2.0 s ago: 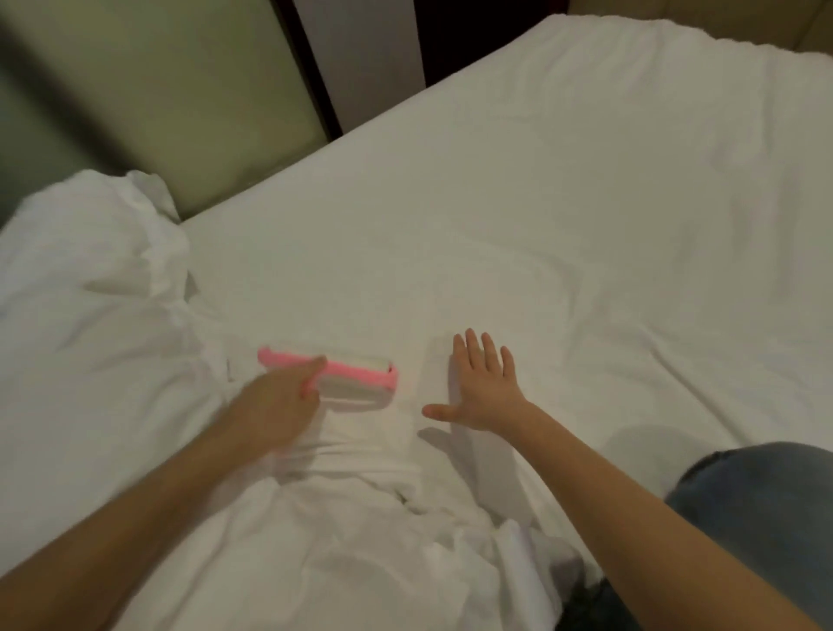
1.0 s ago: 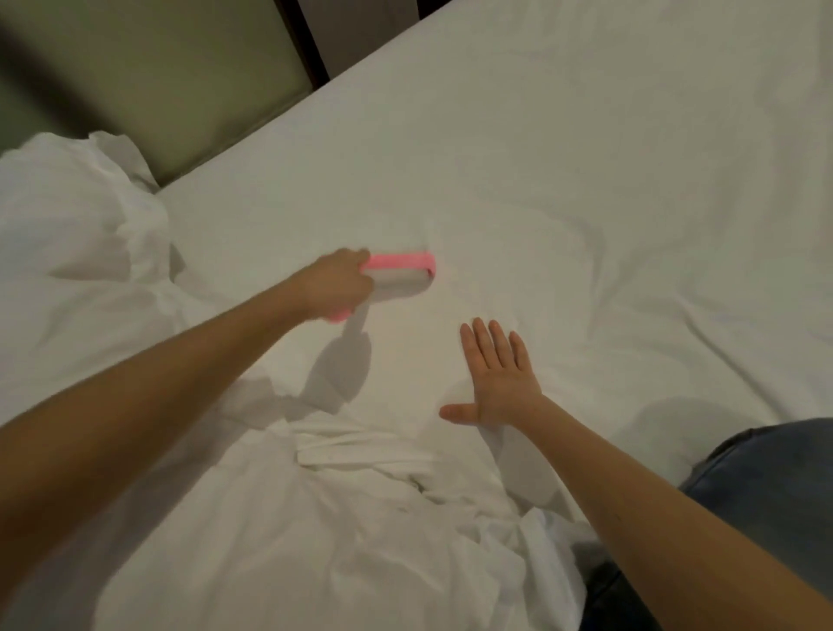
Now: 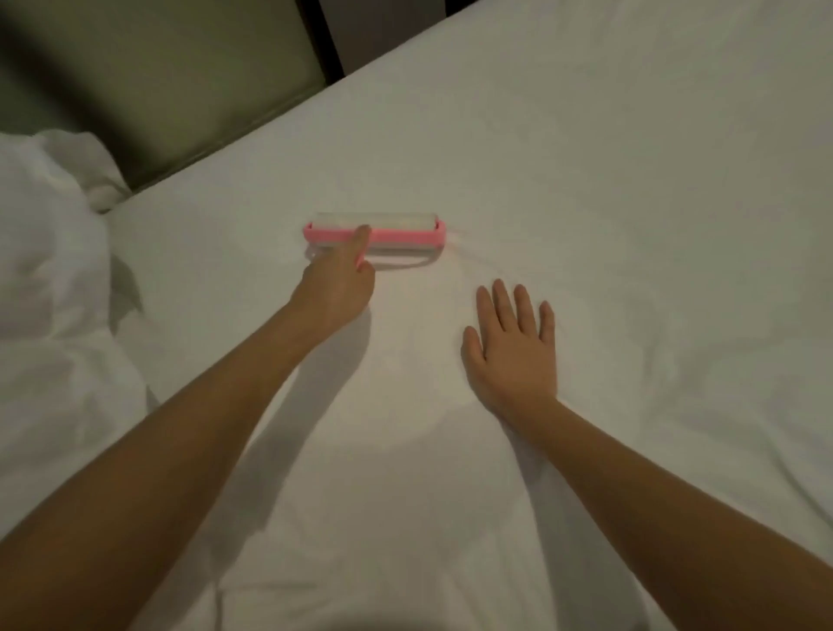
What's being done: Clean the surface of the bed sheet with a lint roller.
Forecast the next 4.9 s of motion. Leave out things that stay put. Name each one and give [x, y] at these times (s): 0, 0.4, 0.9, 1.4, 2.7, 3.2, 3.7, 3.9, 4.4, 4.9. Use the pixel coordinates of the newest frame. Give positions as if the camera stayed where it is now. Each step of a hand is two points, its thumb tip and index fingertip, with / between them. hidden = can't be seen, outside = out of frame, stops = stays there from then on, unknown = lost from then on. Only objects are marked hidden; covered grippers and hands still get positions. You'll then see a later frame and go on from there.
pink lint roller: [375, 234] [374, 287] [357, 318] [396, 292] [420, 293] [232, 211] [228, 193] [283, 238] [232, 191] [158, 164]
left hand: [364, 261]/[363, 222] [370, 337]/[367, 281] [342, 357]/[363, 306] [390, 346]/[387, 288] [432, 329]/[405, 292] [249, 233]/[225, 214] [263, 217]/[231, 197] [331, 268]/[285, 232] [262, 209]/[229, 191] [172, 181]/[156, 171]
right hand: [473, 324]/[484, 280] [479, 331]/[488, 295] [476, 330]/[487, 291] [472, 333]/[485, 297] [497, 371]/[523, 284] [336, 195]/[334, 168] [345, 199]/[341, 174] [346, 197]/[341, 174] [344, 191]/[341, 175] [305, 182]/[306, 167]

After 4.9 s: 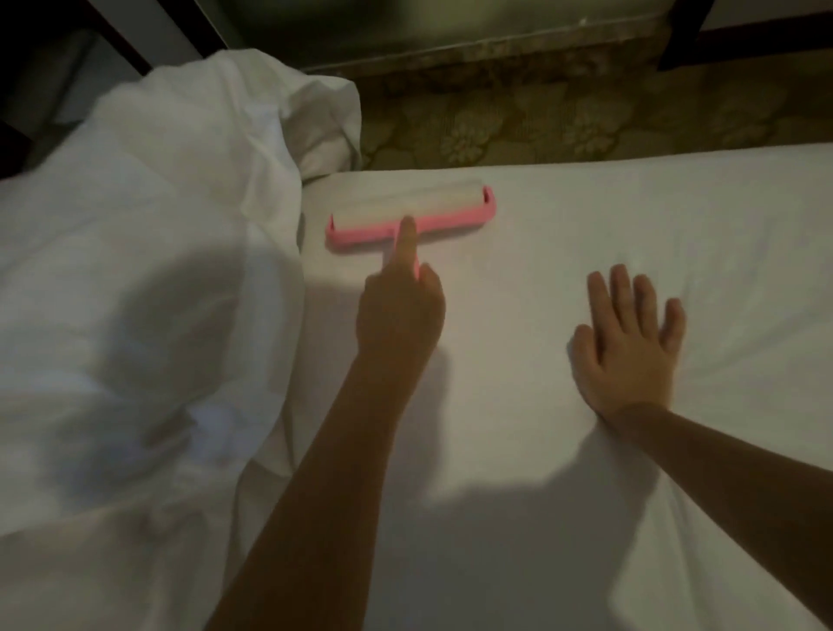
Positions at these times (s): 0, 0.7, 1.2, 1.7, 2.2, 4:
pink lint roller: [410, 219] [423, 282] [440, 335] [424, 214] [426, 198] [439, 303]
left hand: [414, 260]/[402, 219] [425, 331]/[414, 279] [458, 394]/[431, 329] [438, 261]/[423, 205] [439, 239]/[421, 184] [457, 366]/[443, 334]

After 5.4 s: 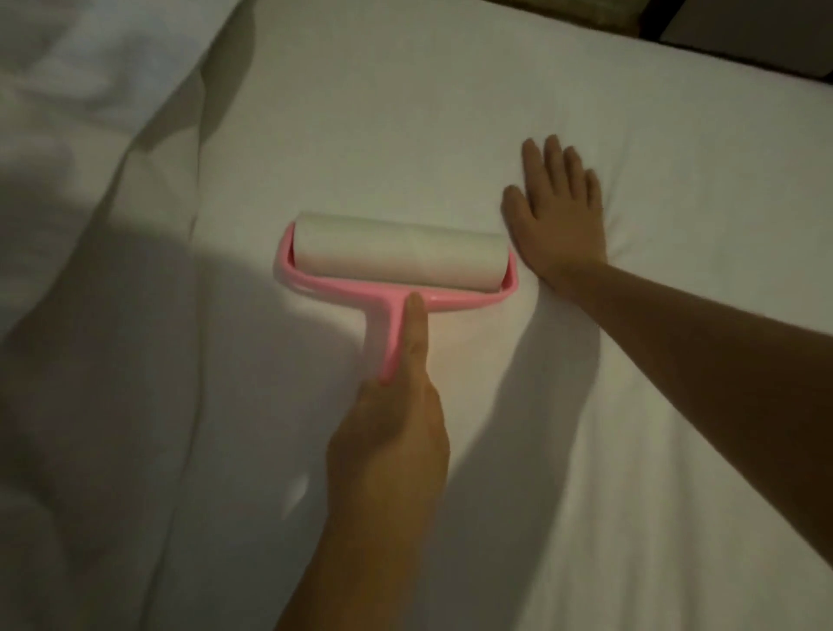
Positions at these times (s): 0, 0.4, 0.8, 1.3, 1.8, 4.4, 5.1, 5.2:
pink lint roller: hidden [403, 452] [402, 489] [400, 530] [411, 472] hidden hidden outside
right hand: [514, 187]/[534, 138] [547, 443]/[541, 361] [568, 469]/[568, 402] [565, 466]/[569, 401] [553, 464]/[565, 397] outside outside outside

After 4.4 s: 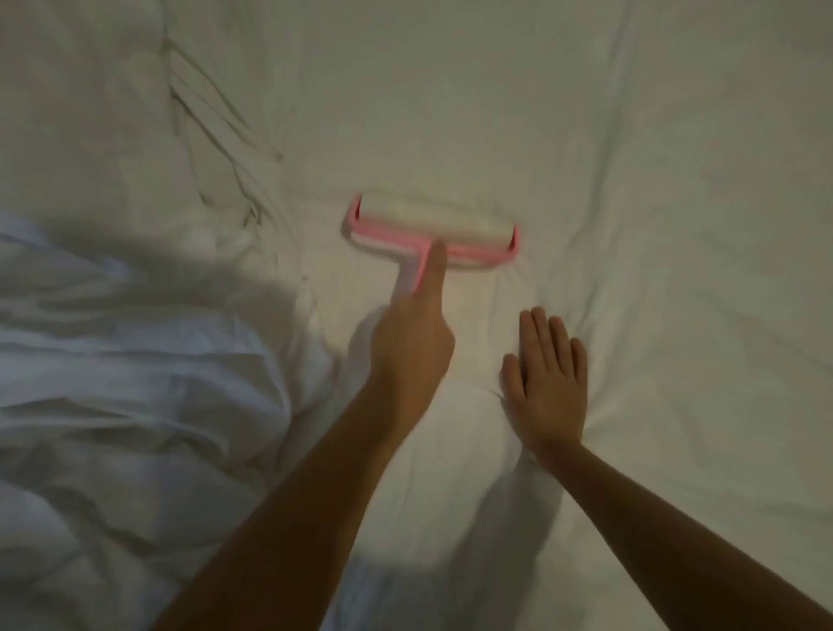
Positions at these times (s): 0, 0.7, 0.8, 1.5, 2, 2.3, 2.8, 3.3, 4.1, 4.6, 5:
pink lint roller: hidden hidden [428, 370] [426, 465] [439, 443] outside [442, 568] [485, 502] [548, 597] [636, 492] [647, 500]
right hand: [513, 352]/[527, 316] [502, 470]/[525, 419] [500, 481]/[526, 424] [495, 525]/[525, 463] [494, 564]/[533, 491] [515, 608]/[542, 527] outside/[566, 545] outside/[593, 551] outside/[688, 572] outside/[684, 568] [706, 558]/[763, 489]

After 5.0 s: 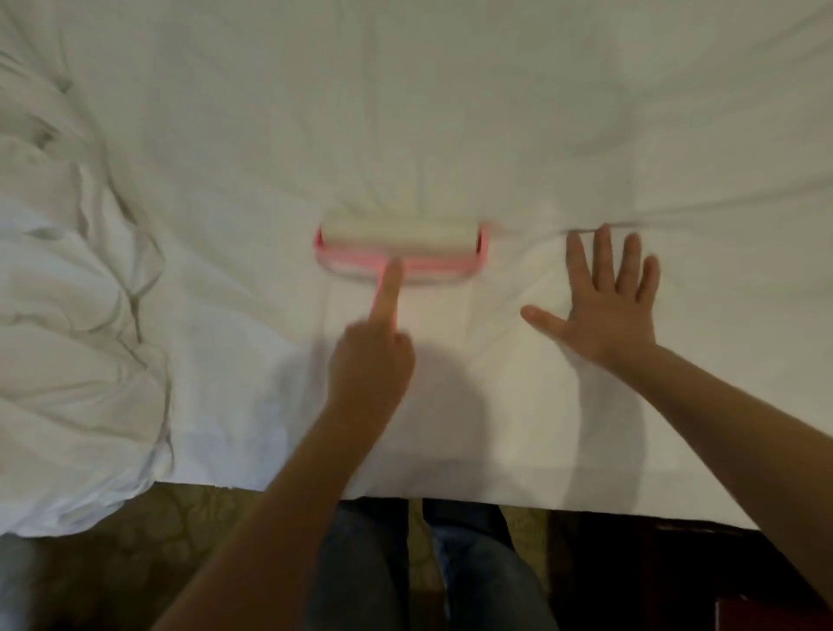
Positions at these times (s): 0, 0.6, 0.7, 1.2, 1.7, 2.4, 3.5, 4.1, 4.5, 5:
pink lint roller: [400, 250] [425, 224] [432, 137] [423, 177] [392, 283] [338, 144] [400, 6] outside outside outside
left hand: [387, 327]/[391, 252] [425, 306]/[403, 223] [410, 233]/[409, 163] [410, 267]/[411, 175] [358, 381]/[364, 282] [334, 233]/[320, 143] [401, 107]/outside [410, 88]/outside outside outside
right hand: [517, 305]/[573, 232] [530, 282]/[571, 238] [531, 282]/[572, 241] [526, 281]/[575, 232] [519, 156]/[547, 116] [505, 95]/[530, 48] [494, 37]/outside [500, 37]/outside outside outside

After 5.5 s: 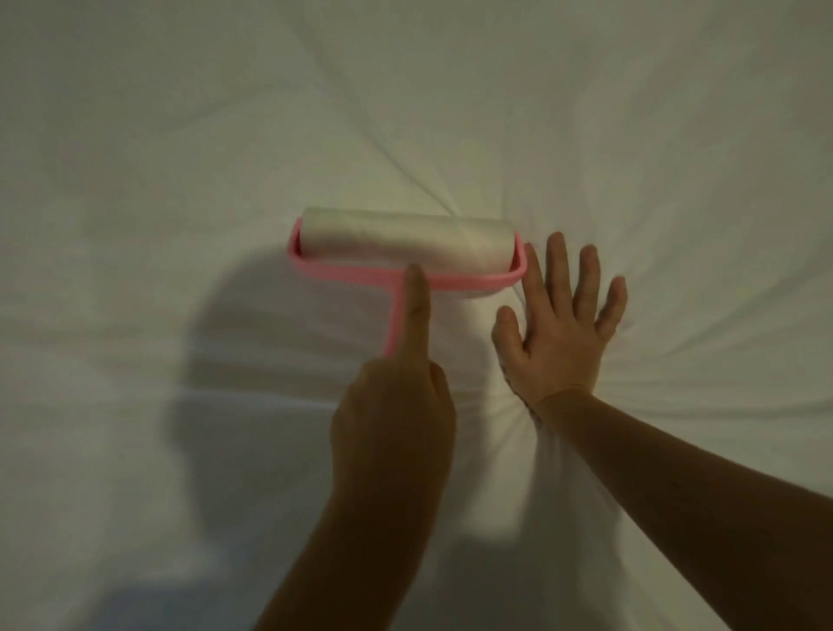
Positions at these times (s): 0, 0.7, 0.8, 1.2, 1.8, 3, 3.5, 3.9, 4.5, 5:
pink lint roller: [407, 256] [392, 256] [403, 182] outside outside [429, 179] [399, 365] [418, 582] outside outside
left hand: [427, 344]/[408, 236] [395, 331]/[372, 225] [391, 261]/[385, 160] [440, 48]/outside [438, 31]/outside [395, 282]/[403, 198] [391, 422]/[380, 330] outside/[405, 596] outside outside
right hand: [506, 298]/[536, 235] [517, 299]/[533, 242] [531, 270]/[544, 216] [552, 153]/[586, 92] [555, 148]/[587, 89] [564, 151]/[590, 87] [562, 372]/[569, 303] [540, 516]/[556, 446] [531, 622]/[556, 544] outside/[562, 592]

